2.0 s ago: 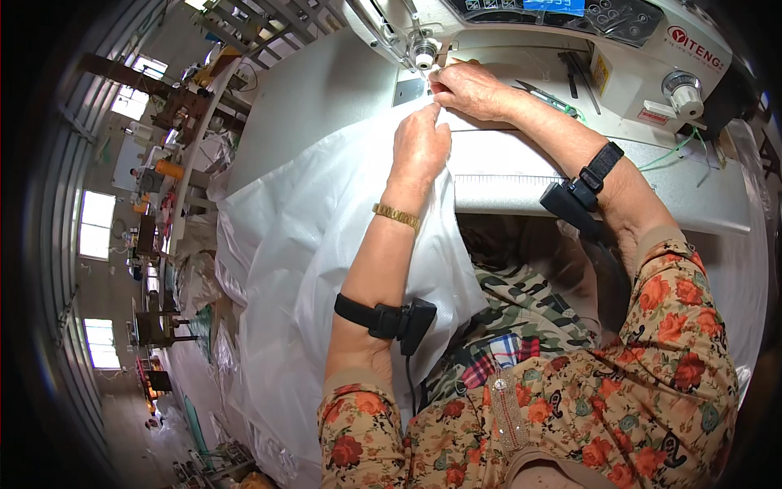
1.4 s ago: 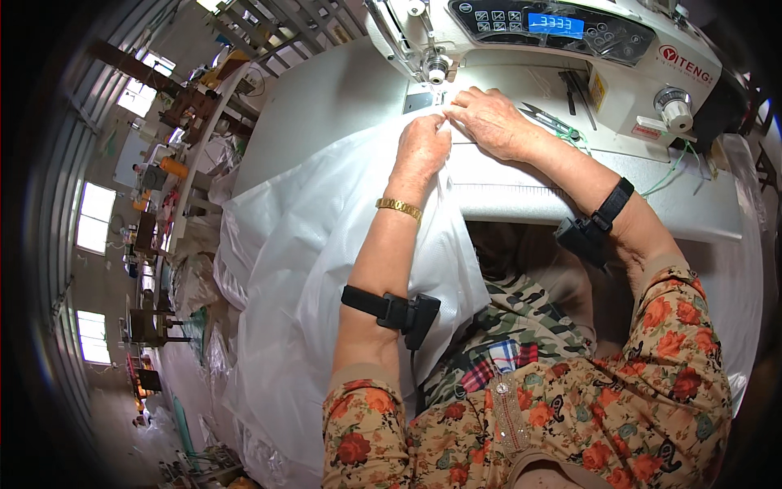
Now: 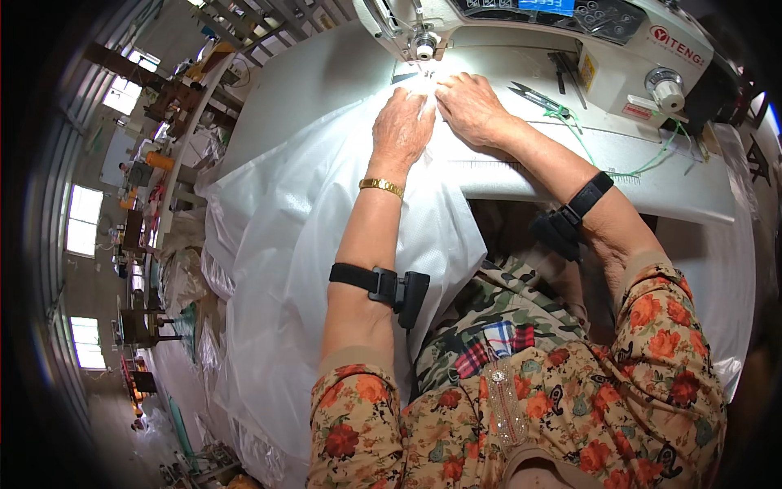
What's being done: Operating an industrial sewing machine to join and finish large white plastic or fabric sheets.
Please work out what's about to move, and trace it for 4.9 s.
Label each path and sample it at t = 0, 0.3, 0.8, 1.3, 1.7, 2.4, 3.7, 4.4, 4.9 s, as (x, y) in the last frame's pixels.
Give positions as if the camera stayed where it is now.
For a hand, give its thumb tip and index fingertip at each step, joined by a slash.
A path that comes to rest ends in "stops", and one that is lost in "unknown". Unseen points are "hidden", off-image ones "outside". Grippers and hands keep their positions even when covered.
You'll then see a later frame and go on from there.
large white plastic sheet: (318, 251) (318, 248) (343, 254) (343, 274) (340, 281) (351, 274) (335, 291) (340, 261) (308, 257)
left hand: (431, 108)/(426, 99) (425, 115)/(421, 105) (421, 299)/(412, 295) (406, 332)/(406, 329) (408, 324)/(409, 324) (427, 314)/(429, 315) (433, 316)/(438, 315) (376, 306)/(372, 312) (389, 324)/(386, 328)
right hand: (444, 106)/(441, 97) (462, 163)/(456, 153) (470, 275)/(467, 273) (522, 240)/(533, 240) (456, 293)/(457, 293) (445, 349)/(452, 342) (455, 349)/(451, 336) (430, 241)/(434, 214) (354, 299)/(342, 284)

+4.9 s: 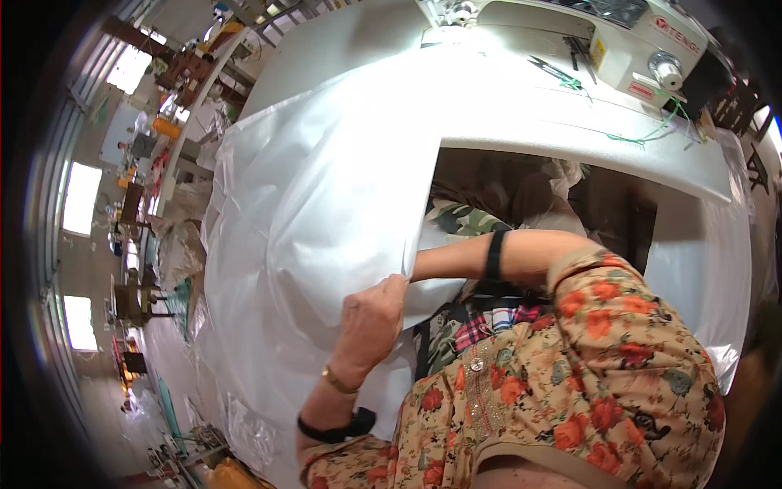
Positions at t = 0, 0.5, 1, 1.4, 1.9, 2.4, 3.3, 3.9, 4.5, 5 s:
large white plastic sheet: (318, 214) (318, 247) (318, 258) (316, 258) (315, 248) (314, 246) (309, 241) (319, 239) (342, 189) (331, 178)
left hand: (401, 287)/(397, 291) (414, 278)/(411, 287) (420, 271)/(406, 249) (417, 264)/(413, 248) (413, 249)/(409, 242) (415, 258)/(410, 241) (395, 266)/(396, 254) (405, 281)/(407, 267) (445, 260)/(437, 271) (452, 177)/(442, 185)
right hand: (360, 267)/(349, 251) (428, 253)/(419, 242) (424, 249)/(428, 244) (422, 237)/(424, 228) (425, 224)/(430, 210) (439, 168)/(443, 140) (442, 130)/(449, 110) (451, 81)/(456, 57) (459, 93)/(470, 73) (454, 100)/(464, 74)

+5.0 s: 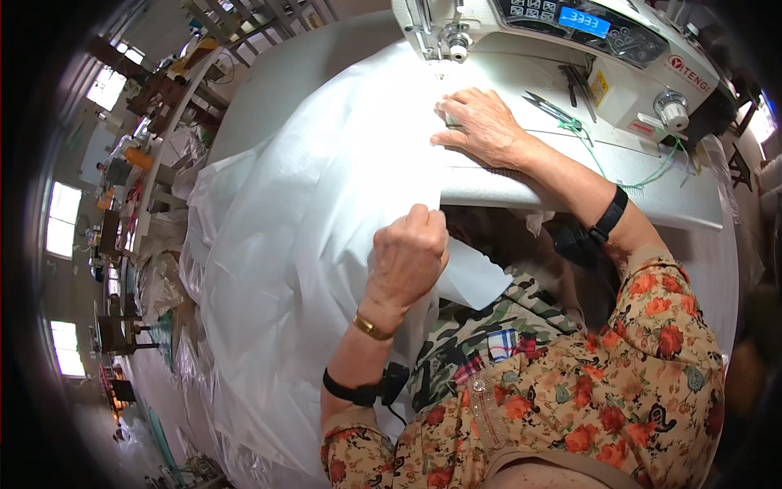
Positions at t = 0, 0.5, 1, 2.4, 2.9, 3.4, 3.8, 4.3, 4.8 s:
large white plastic sheet: (318, 232) (300, 217) (295, 223) (340, 229) (336, 237) (342, 269) (344, 272) (349, 278) (351, 270)
left hand: (437, 227)/(428, 237) (432, 148)/(426, 152) (423, 120)/(411, 101) (320, 317)/(312, 315) (381, 330)/(380, 334) (403, 350)/(393, 326) (424, 337)/(414, 323) (423, 332)/(413, 313) (410, 320)/(410, 311)
right hand: (435, 142)/(444, 112) (442, 137)/(439, 125) (436, 123)/(431, 101) (515, 290)/(501, 267) (561, 246)/(569, 242) (444, 330)/(432, 319) (447, 339)/(438, 326) (454, 323)/(448, 307) (430, 319)/(436, 306)

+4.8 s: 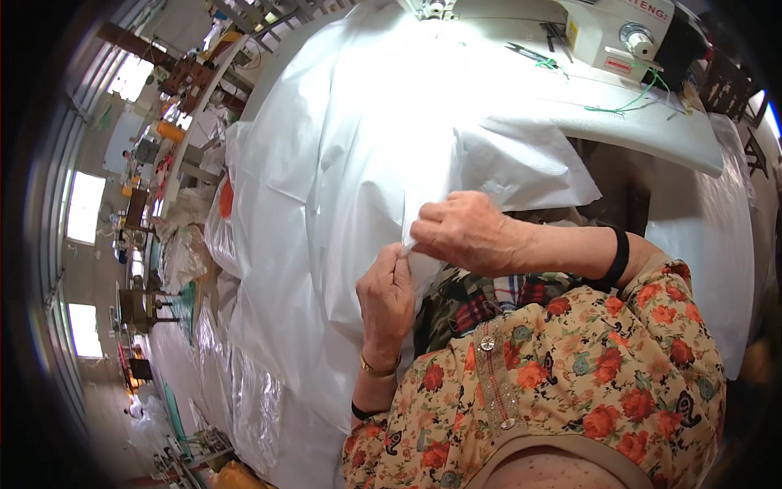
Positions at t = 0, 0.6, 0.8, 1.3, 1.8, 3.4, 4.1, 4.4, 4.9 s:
large white plastic sheet: (342, 196) (337, 198) (338, 199) (337, 199) (338, 203) (333, 206) (324, 223) (325, 226) (325, 231)
left hand: (400, 254)/(402, 246) (402, 250)/(410, 244) (405, 246)/(413, 242) (420, 234)/(423, 231) (421, 221)/(428, 228) (425, 209)/(435, 222) (431, 243)/(435, 253) (429, 246)/(433, 257) (423, 244)/(430, 258)
right hand: (419, 251)/(426, 237) (419, 251)/(418, 221) (425, 242)/(439, 217) (432, 223)/(441, 209) (441, 221)/(444, 197) (450, 287)/(462, 277) (443, 344)/(450, 330) (448, 327)/(454, 308) (438, 307)/(446, 297)

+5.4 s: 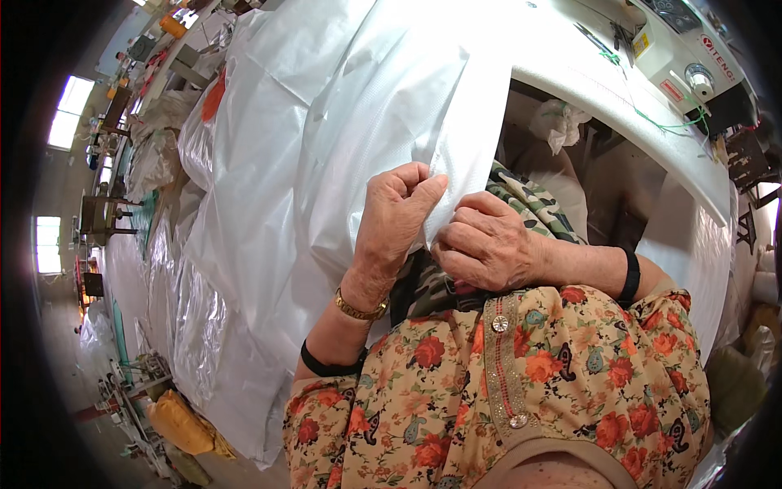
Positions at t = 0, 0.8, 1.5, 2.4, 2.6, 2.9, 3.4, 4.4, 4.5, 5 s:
large white plastic sheet: (336, 141) (362, 86) (334, 121) (324, 151) (320, 153) (316, 153) (315, 153) (340, 105) (340, 99) (351, 66)
left hand: (442, 177)/(438, 201) (360, 48)/(364, 40) (425, 206)/(427, 198) (431, 197)/(422, 188) (425, 189)/(421, 184) (416, 189)/(417, 177) (425, 182)/(428, 168) (420, 211)/(430, 195) (429, 215)/(440, 201) (447, 212)/(454, 206)
right hand: (447, 259)/(450, 254) (355, 80)/(354, 65) (463, 180)/(468, 172) (440, 177)/(443, 163) (436, 175)/(442, 162) (429, 167)/(439, 156) (441, 143)/(457, 119) (478, 40)/(486, 18) (479, 28)/(489, 10) (481, 172)/(476, 142)

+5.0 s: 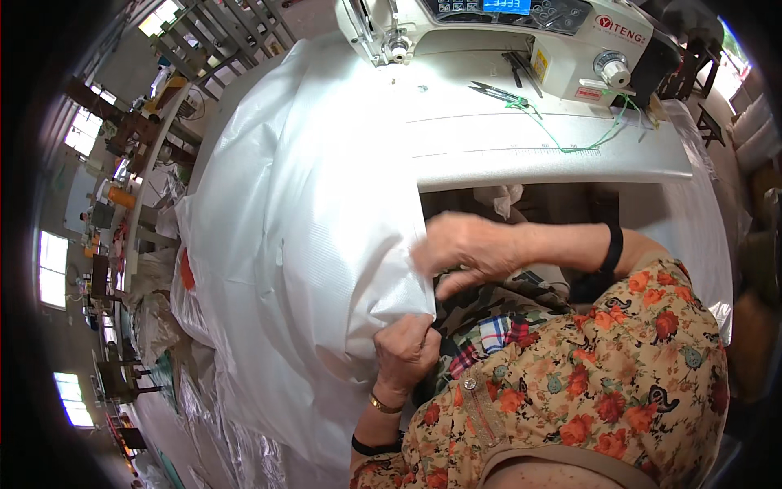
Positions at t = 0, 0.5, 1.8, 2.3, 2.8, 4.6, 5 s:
large white plastic sheet: (299, 238) (306, 231) (306, 220) (294, 203) (289, 188) (290, 210) (293, 211)
left hand: (429, 326)/(432, 320) (433, 328)/(437, 320) (433, 329)/(434, 327) (409, 281)/(411, 278) (407, 193)/(400, 200) (385, 297)/(389, 292) (407, 177)/(386, 161)
right hand: (441, 287)/(427, 262) (361, 256)/(360, 236) (391, 149)/(399, 134) (396, 168)/(395, 116) (405, 163)/(396, 115) (414, 130)/(394, 125) (412, 121)/(408, 114)

